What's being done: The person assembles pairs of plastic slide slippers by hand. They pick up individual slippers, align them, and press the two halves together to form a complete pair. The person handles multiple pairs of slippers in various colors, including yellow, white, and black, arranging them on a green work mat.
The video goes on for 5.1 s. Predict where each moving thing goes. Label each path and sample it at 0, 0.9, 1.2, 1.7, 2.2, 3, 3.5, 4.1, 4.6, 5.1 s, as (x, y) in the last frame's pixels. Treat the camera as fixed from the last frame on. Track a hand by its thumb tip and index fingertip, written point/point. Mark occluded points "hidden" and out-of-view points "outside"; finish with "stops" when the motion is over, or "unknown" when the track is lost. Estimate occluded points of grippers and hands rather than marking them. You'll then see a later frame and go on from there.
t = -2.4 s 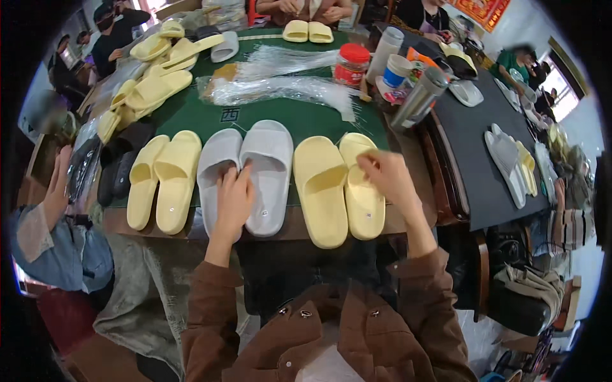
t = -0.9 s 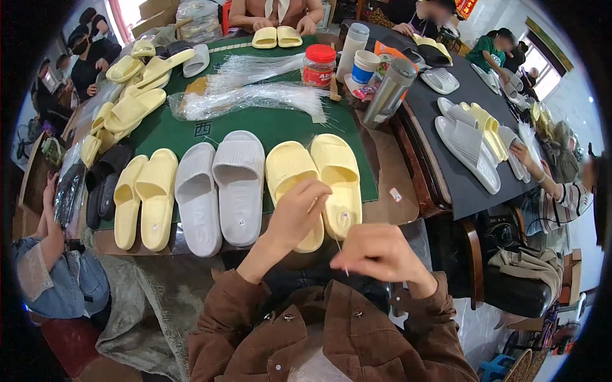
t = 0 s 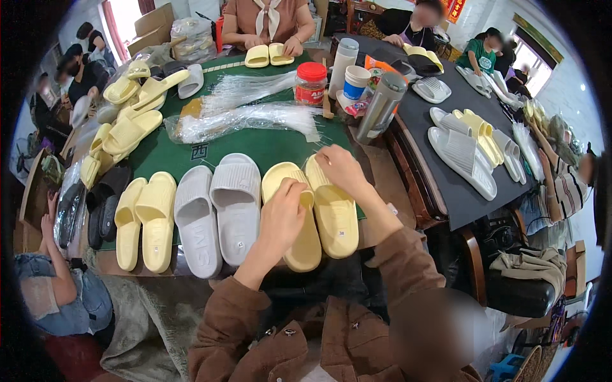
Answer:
thin white plastic tie: (318, 150) (302, 159) (298, 159) (297, 156) (295, 156) (299, 155) (291, 154) (304, 152) hidden hidden
left hand: (299, 204)/(304, 191) (324, 202)/(301, 202) (321, 203)/(303, 201) (294, 172)/(291, 163) (282, 155)/(284, 153) (294, 158)/(294, 156) (271, 154)/(272, 152) (295, 158)/(297, 154) (281, 159)/(289, 150) (359, 259)/(366, 237)
right hand: (321, 158)/(320, 154) (301, 162)/(303, 160) (298, 164)/(300, 161) (303, 156)/(302, 155) (302, 159)/(302, 157) (306, 156)/(303, 155) (310, 152)/(309, 151) (313, 146)/(306, 147) (390, 277)/(389, 281) (399, 241)/(390, 199)

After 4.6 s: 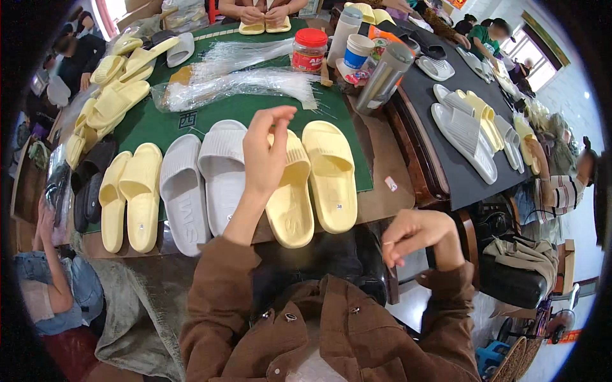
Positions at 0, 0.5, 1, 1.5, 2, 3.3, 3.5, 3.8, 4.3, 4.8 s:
thin white plastic tie: hidden hidden (447, 182) (329, 182) hidden hidden (291, 116) (316, 113) (307, 111) (304, 115)
left hand: (284, 122)/(293, 113) (366, 235)/(374, 213) (287, 231)/(298, 221) (313, 201)/(307, 193) (333, 199)/(307, 165) (323, 170)/(309, 174) (322, 171)/(310, 176) (316, 180)/(312, 166) (312, 117)/(305, 113) (297, 117)/(298, 117)
right hand: (396, 257)/(393, 261) (409, 219)/(402, 173) (460, 195)/(461, 180) (344, 184)/(340, 183) (323, 161)/(323, 164) (286, 116)/(288, 120) (293, 112)/(292, 116) (319, 109)/(313, 113) (313, 112)/(310, 110) (311, 117)/(309, 111)

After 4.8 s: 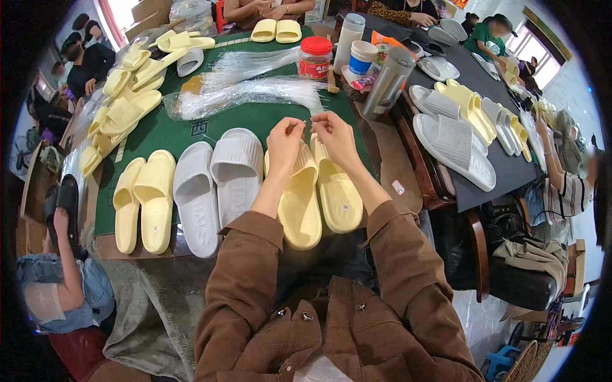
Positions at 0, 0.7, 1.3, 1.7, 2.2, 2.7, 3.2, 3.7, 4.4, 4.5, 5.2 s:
pair of large light grey slippers: (451, 138) (451, 138) (451, 138) (451, 138) (451, 138) (451, 138) (450, 133) (444, 131) (389, 181) (370, 187) (384, 168)
left hand: (301, 124)/(302, 124) (302, 126)/(303, 128) (304, 126)/(307, 128) (305, 130)/(305, 133) (304, 131)/(308, 133) (303, 131)/(304, 129) (304, 132)/(306, 133) (308, 132)/(309, 131) (309, 131)/(311, 131) (307, 130)/(309, 127) (339, 199)/(329, 173)
right hand: (314, 124)/(312, 119) (313, 126)/(312, 123) (312, 126)/(312, 124) (311, 129)/(310, 129) (311, 128)/(310, 125) (320, 124)/(321, 117) (483, 146)/(487, 131) (457, 129)/(457, 119) (406, 172)/(404, 161) (388, 175)/(385, 162) (397, 154)/(397, 150)

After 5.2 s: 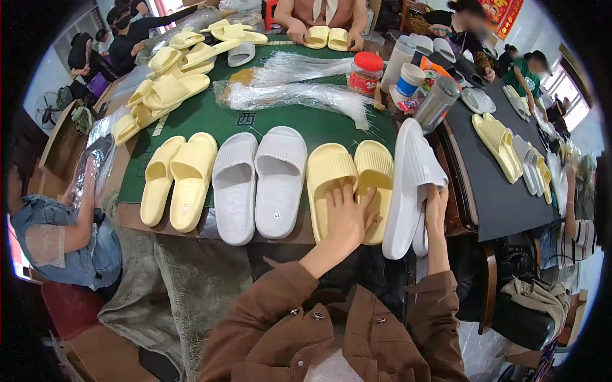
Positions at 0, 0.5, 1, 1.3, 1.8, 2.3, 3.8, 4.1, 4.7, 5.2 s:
pair of yellow slippers: (352, 193) (313, 185) (251, 166) (256, 165) (252, 168) stops
pair of light grey slippers: (258, 184) (222, 179) (177, 175) stops
pair of small yellow slippers: (177, 181) (155, 181) (126, 190) (127, 186) (129, 186) (129, 186) (129, 186) (129, 186) (129, 186) hidden
pair of large light grey slippers: (416, 189) (404, 188) (366, 195) (342, 181) (349, 187) stops
left hand: (371, 212)/(367, 186) (326, 197)/(320, 173) (260, 172)/(257, 151) (267, 174)/(261, 152) (266, 183)/(258, 162) (292, 173)/(289, 156) (359, 196)/(372, 167) (361, 182)/(365, 161) (319, 121)/(316, 102) (312, 119)/(307, 103)
right hand: (430, 178)/(431, 174) (420, 182)/(417, 182) (378, 182)/(383, 180) (342, 165)/(355, 161) (375, 154)/(373, 149) (376, 125)/(373, 125) (396, 135)/(397, 135) (406, 145)/(406, 145) (393, 138)/(386, 137) (411, 138)/(402, 139)

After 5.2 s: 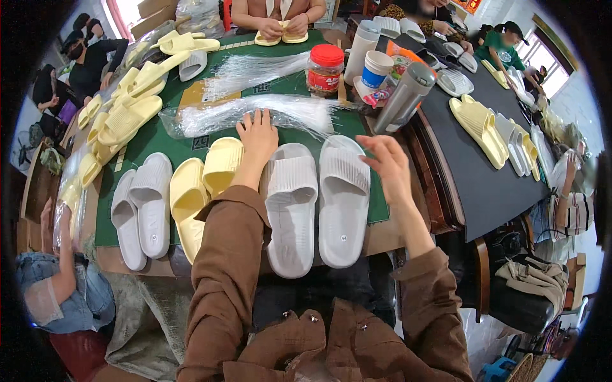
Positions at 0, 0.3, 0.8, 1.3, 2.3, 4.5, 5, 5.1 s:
thin white plastic tie: (352, 139) (379, 131) (379, 136) (373, 150) (357, 185) (311, 141) (310, 145) (309, 146)
left hand: (271, 127)/(265, 110) (271, 125)/(268, 107) (217, 126)/(215, 110) (214, 117)/(211, 110) (336, 243)/(347, 224) (296, 139)/(296, 140) (305, 143)/(303, 136) (304, 144)/(302, 138)
right hand: (380, 140)/(371, 143) (418, 126)/(410, 125) (403, 125)/(394, 126) (521, 164)/(517, 153) (404, 153)/(401, 134) (318, 144)/(319, 142) stops

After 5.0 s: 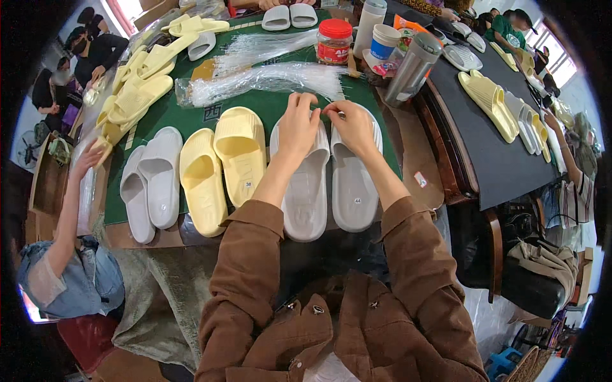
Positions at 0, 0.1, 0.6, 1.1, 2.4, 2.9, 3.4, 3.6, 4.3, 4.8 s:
thin white plastic tie: (321, 112) (320, 112) (317, 108) (318, 112) (326, 103) (329, 110) (335, 108) (335, 106) (337, 100) hidden
left hand: (316, 109)/(314, 102) (315, 110)/(313, 105) (303, 107)/(303, 106) (315, 113)/(314, 114) (317, 93)/(326, 94) outside unknown
right hand: (329, 111)/(327, 110) (328, 111)/(326, 110) (332, 111)/(330, 110) (326, 111)/(323, 109) (336, 110)/(334, 111) (336, 109)/(334, 109) (337, 109)/(335, 109) (337, 108)/(335, 108) (347, 100)/(343, 98) (487, 102)/(482, 98)

